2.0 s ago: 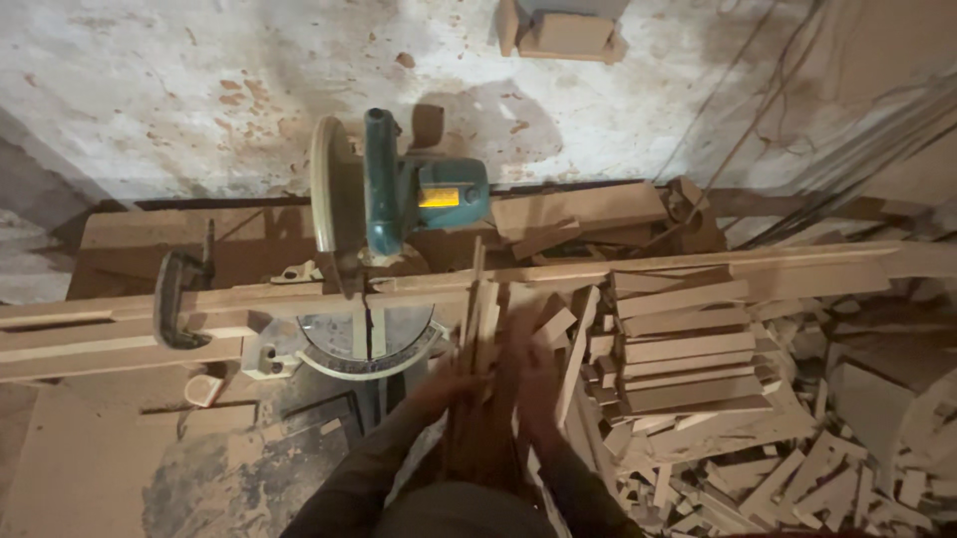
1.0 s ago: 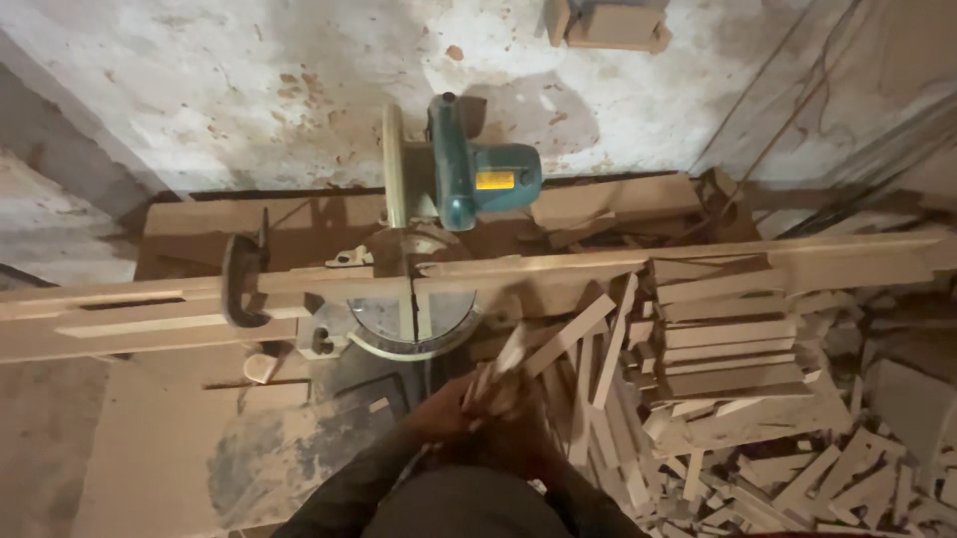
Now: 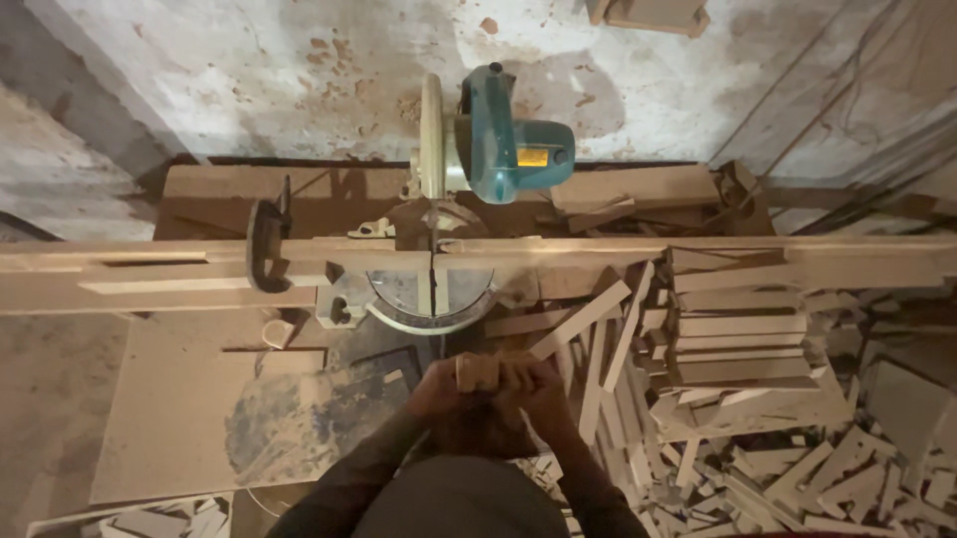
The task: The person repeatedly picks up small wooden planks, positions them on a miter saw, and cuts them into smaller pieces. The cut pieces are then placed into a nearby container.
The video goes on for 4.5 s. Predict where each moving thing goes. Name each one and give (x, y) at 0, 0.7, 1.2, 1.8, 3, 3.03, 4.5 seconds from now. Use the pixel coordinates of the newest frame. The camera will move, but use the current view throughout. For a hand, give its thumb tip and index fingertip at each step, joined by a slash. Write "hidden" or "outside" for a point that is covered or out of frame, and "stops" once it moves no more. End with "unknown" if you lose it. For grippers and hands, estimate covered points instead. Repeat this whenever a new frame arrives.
bundle of thin wooden planks: (478, 374) (553, 343) (437, 321) (424, 273) (411, 270) (411, 272) (401, 272)
left hand: (488, 390)/(486, 364) (508, 398)/(509, 367) (481, 324)/(480, 312) (385, 262)/(373, 257) (382, 264)/(346, 263) (380, 263)/(344, 261) (430, 334)/(439, 338)
right hand: (501, 393)/(507, 358) (636, 312)/(652, 306) (512, 332)/(507, 329) (485, 275)/(484, 266) (482, 297)/(483, 278) (481, 297)/(483, 278) (513, 332)/(508, 319)

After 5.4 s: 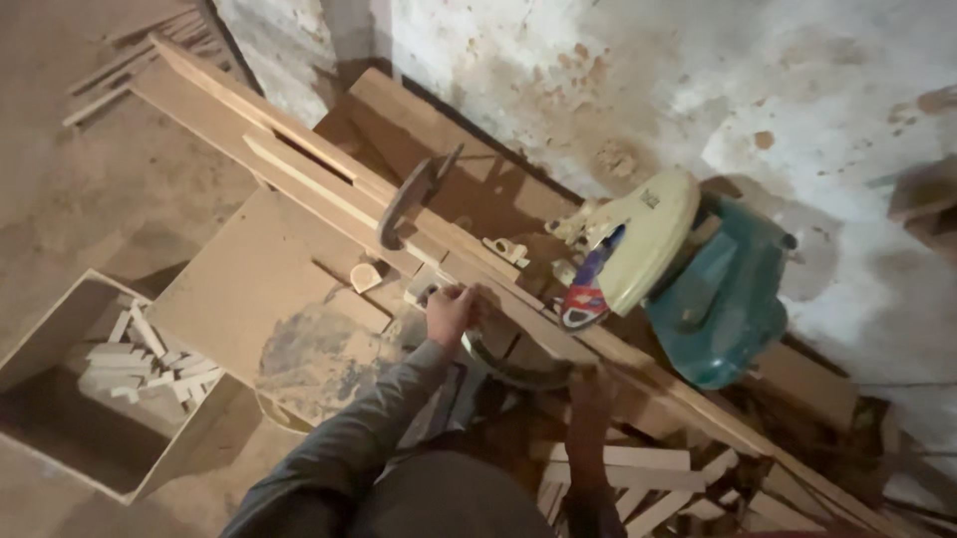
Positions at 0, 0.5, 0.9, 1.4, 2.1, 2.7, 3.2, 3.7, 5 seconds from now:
teal and cream miter saw head: (692, 276) (692, 276) (692, 276) (692, 276) (692, 276) (683, 277) (606, 337) (604, 332) (693, 285)
bundle of thin wooden planks: (516, 314) (515, 311) (524, 315) (521, 313) (522, 311) (513, 307) (509, 306) (512, 307) (437, 397)
left hand: (473, 278)/(477, 294) (465, 288)/(463, 278) (483, 307)/(516, 289) (486, 308)/(515, 295) (490, 306)/(517, 291) (493, 305)/(521, 289) (491, 303)/(521, 290) (481, 305)/(507, 284) (397, 417)/(391, 409)
right hand: (566, 372)/(583, 356) (535, 370)/(572, 342) (557, 364)/(584, 345) (552, 366)/(566, 351) (555, 353)/(579, 348) (797, 222)/(744, 252) (655, 387)/(657, 357) (637, 389)/(651, 363) (556, 346)/(581, 320)

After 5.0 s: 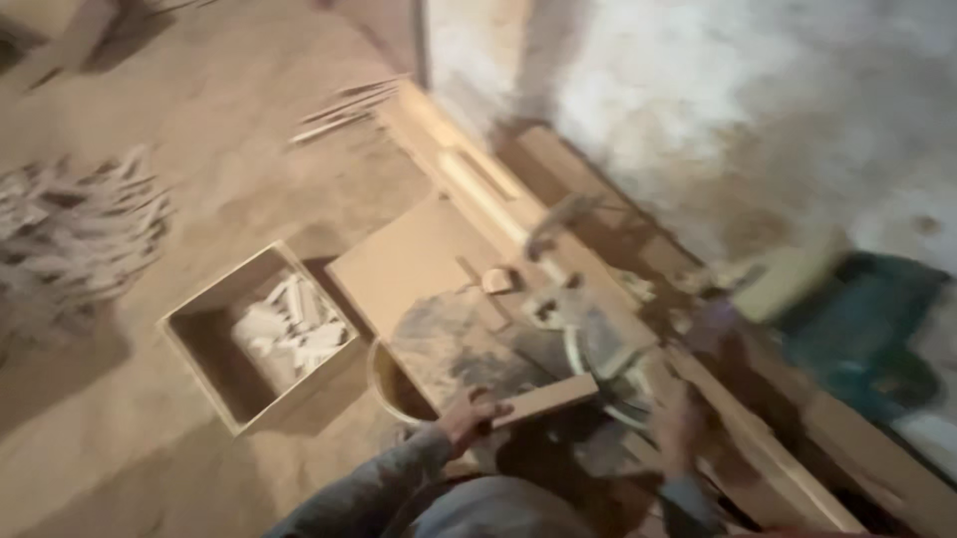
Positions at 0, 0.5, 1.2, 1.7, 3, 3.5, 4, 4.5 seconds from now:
bundle of thin wooden planks: (541, 400) (250, 378) hidden hidden hidden hidden hidden hidden
bundle of thin wooden planks: hidden hidden hidden outside (663, 525) outside outside (627, 532)
left hand: (504, 403)/(496, 400) (257, 398)/(262, 399) (313, 443)/(305, 440) (533, 482)/(541, 465) outside outside outside outside
right hand: (662, 396)/(693, 378) (511, 421)/(526, 405) (402, 434)/(434, 432) outside outside outside outside outside

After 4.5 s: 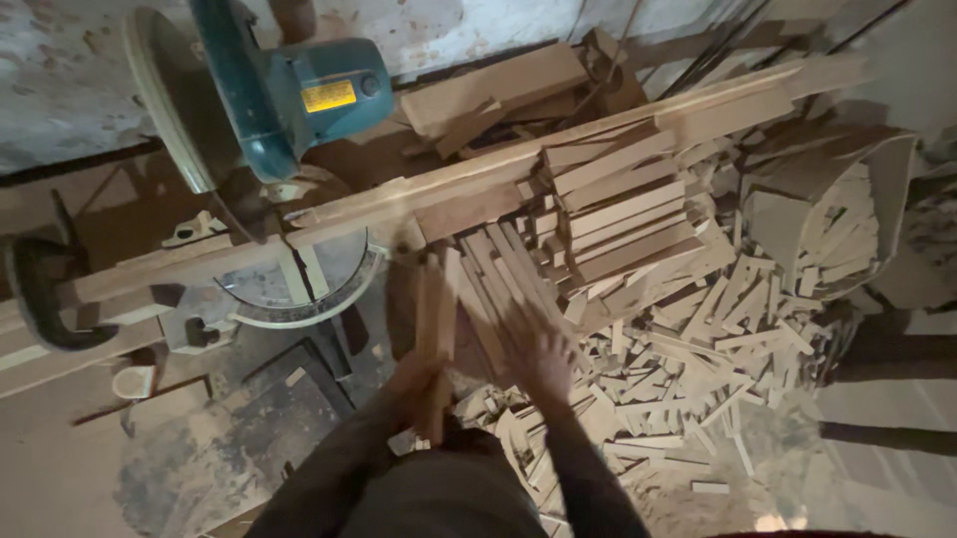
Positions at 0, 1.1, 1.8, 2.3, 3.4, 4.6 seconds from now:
bundle of thin wooden planks: (435, 341) (422, 339) (421, 336) (416, 333) (418, 307) (389, 377)
left hand: (451, 362)/(456, 360) (444, 359)/(435, 350) (437, 375)/(447, 358) (422, 376)/(429, 372) (428, 368)/(416, 324) (400, 402)/(392, 363)
right hand: (506, 361)/(535, 328) (506, 330)/(503, 292) (445, 362)/(451, 354) (446, 358)/(450, 354) (412, 327)/(419, 290) (399, 407)/(409, 334)

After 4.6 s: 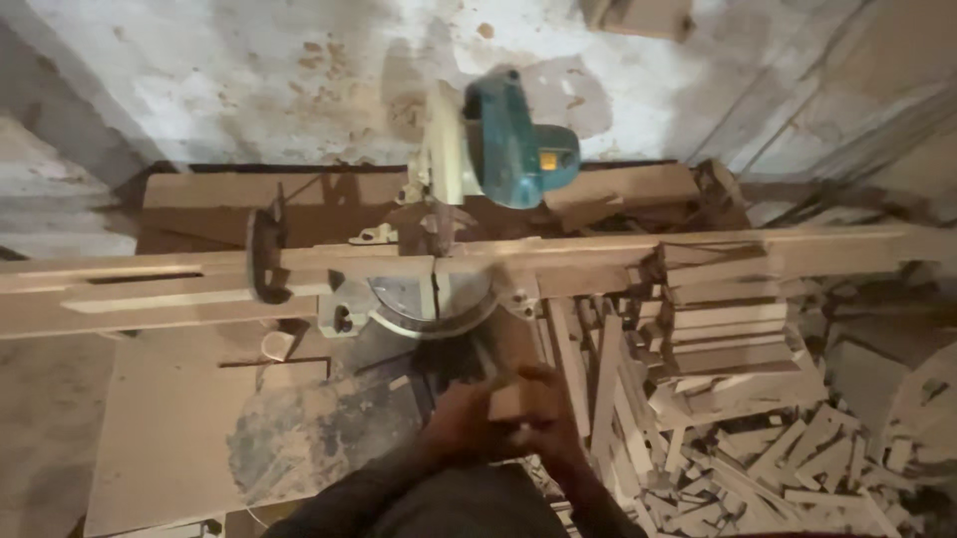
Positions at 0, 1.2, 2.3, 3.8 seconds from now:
bundle of thin wooden planks: (513, 400) (434, 273) (421, 269) (416, 270)
left hand: (509, 429)/(508, 392) (388, 271)/(361, 275) (374, 269)/(345, 278) (371, 271)/(370, 277)
right hand: (523, 428)/(533, 369) (499, 282)/(497, 278) (487, 289)/(484, 265) (474, 289)/(477, 256)

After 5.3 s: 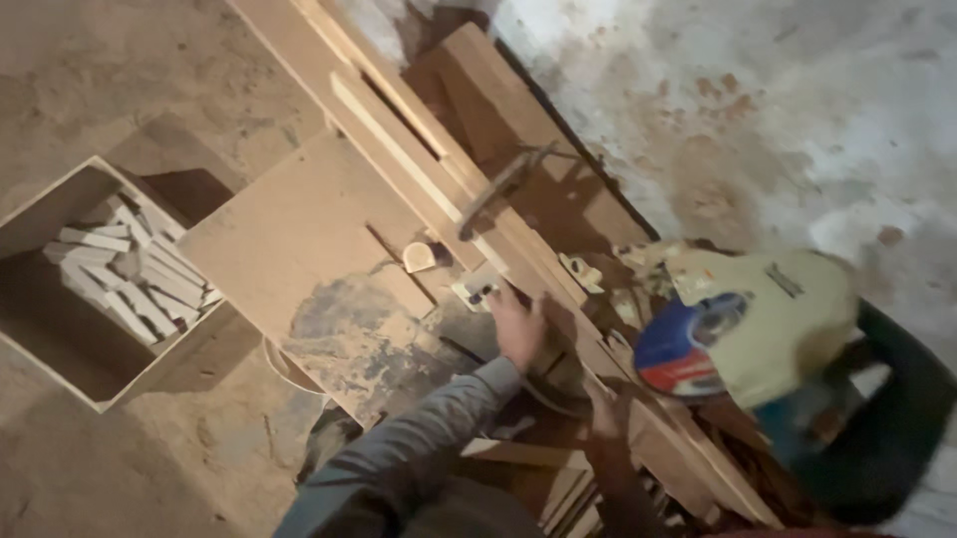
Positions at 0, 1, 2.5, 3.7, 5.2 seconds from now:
teal and cream miter saw head: (815, 366) (815, 366) (654, 385) (817, 377) (817, 377)
bundle of thin wooden planks: (568, 332) (574, 336) (570, 332) (529, 345) hidden
left hand: (544, 292)/(507, 270) (538, 315)/(553, 305) (553, 322)/(570, 314) (493, 345)/(461, 304) (272, 462)/(245, 475)
right hand: (592, 386)/(595, 373) (622, 402)/(621, 389) (648, 458)/(662, 432) (580, 387)/(620, 371) (357, 486)/(365, 467)

